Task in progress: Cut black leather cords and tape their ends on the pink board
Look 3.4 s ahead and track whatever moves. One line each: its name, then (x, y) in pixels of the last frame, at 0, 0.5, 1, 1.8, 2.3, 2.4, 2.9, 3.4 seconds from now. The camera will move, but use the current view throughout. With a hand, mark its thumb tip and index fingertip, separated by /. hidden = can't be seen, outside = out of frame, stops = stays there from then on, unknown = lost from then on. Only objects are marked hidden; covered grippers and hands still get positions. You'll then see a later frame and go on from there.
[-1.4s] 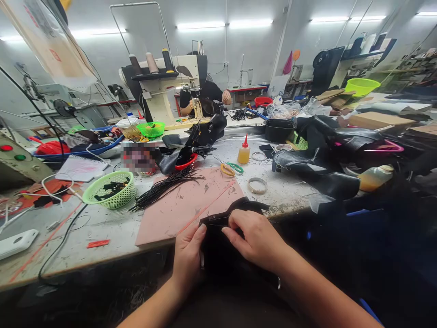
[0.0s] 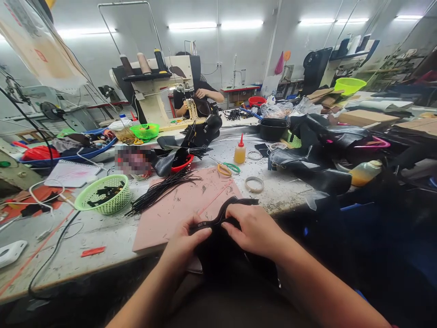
black leather boot upper: (224, 250) (220, 244) (220, 244) (221, 241) (222, 244) stops
left hand: (211, 230)/(204, 230) (215, 227)/(219, 227) (214, 229)/(227, 221) (221, 222)/(227, 219) (222, 226)/(223, 224) (222, 226)/(223, 227) (222, 228)/(227, 223) (220, 230)/(227, 219)
right hand: (226, 224)/(227, 224) (227, 218)/(229, 218) (224, 212)/(228, 214) (230, 211)/(233, 216) (227, 220)/(233, 220) (227, 217)/(234, 219) (228, 216)/(234, 217) (232, 211)/(234, 219)

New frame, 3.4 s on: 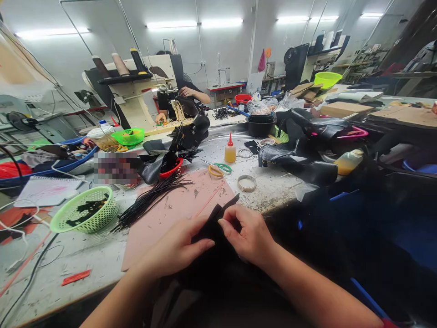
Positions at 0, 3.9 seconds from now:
black leather boot upper: (218, 255) (226, 130)
left hand: (213, 242)/(221, 228) (175, 248)/(179, 215)

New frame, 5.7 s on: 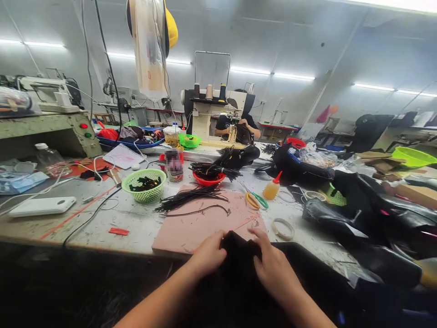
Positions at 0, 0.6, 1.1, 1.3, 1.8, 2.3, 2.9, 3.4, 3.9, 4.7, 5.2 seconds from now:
black leather boot upper: (239, 269) (244, 277) (242, 276) (242, 276) (241, 278) (239, 278) (253, 288) (247, 292) (251, 292) (251, 290) (251, 285)
right hand: (259, 258)/(245, 237) (242, 246)/(244, 251) (241, 243)/(247, 250) (240, 242)/(246, 249) (236, 247)/(239, 252) (232, 249)/(231, 252) (248, 258)/(234, 258) (238, 263)/(235, 274) (233, 258)/(232, 254) (234, 255)/(233, 251) (240, 248)/(240, 245)

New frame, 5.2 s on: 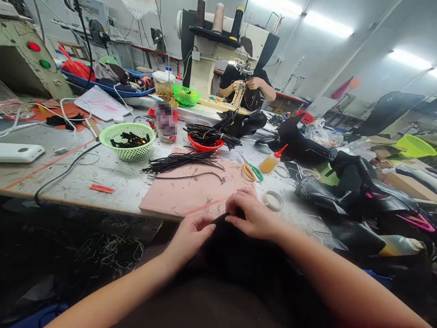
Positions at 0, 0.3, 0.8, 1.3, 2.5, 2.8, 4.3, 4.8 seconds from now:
black leather boot upper: (238, 253) (239, 253) (238, 250) (238, 249) (244, 238) (243, 235) (247, 246) (293, 291)
left hand: (221, 226)/(223, 226) (222, 229)/(228, 224) (224, 226)/(224, 226) (225, 226)/(231, 218) (230, 222)/(230, 215) (234, 209)/(240, 206) (243, 215)/(233, 229) (281, 267)/(268, 269)
right hand: (230, 218)/(231, 215) (228, 216)/(230, 213) (235, 216)/(233, 211) (231, 214)/(233, 212) (234, 200)/(235, 199) (233, 198)/(233, 198) (274, 240)/(269, 241) unknown

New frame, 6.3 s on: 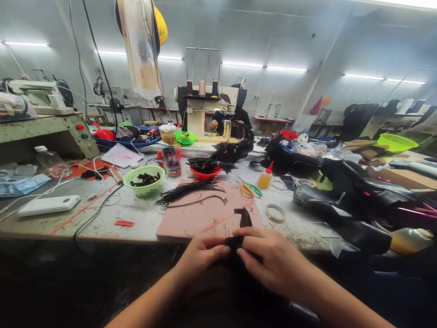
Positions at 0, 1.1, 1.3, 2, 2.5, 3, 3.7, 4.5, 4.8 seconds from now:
black leather boot upper: (240, 273) (231, 266) (232, 266) (230, 262) (232, 255) (232, 258) (230, 258) (232, 260) (235, 258)
left hand: (230, 249)/(237, 245) (233, 240)/(235, 229) (232, 240)/(234, 230) (230, 234)/(234, 231) (227, 232)/(229, 226) (226, 232)/(220, 233) (228, 235)/(224, 230) (229, 245)/(231, 247) (228, 242)/(232, 240)
right hand: (243, 250)/(248, 267) (237, 246)/(241, 260) (237, 245)/(240, 257) (236, 237)/(238, 246) (241, 230)/(242, 234) (236, 233)/(236, 234) (234, 232)/(235, 234) (239, 242)/(241, 242) (239, 237)/(242, 237)

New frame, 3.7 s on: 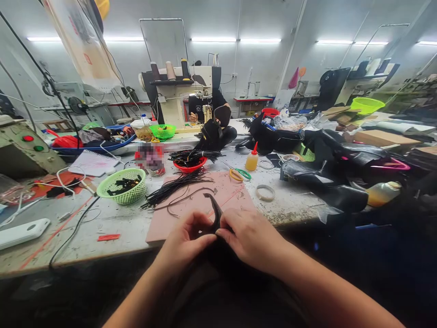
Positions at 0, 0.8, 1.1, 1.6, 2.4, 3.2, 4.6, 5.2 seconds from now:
black leather boot upper: (220, 260) (221, 261) (225, 258) (227, 256) (231, 251) (234, 245) (236, 241) (250, 243)
left hand: (215, 235)/(210, 230) (217, 245)/(220, 245) (216, 242)/(221, 237) (221, 237)/(224, 232) (225, 229)/(223, 230) (224, 229)/(228, 219) (224, 223)/(227, 220) (227, 236)/(219, 246)
right hand: (221, 229)/(223, 231) (227, 240)/(229, 239) (227, 233)/(230, 233) (228, 231)/(227, 229) (229, 222)/(229, 220) (231, 214)/(232, 214) (232, 206)/(238, 202) (253, 228)/(263, 234)

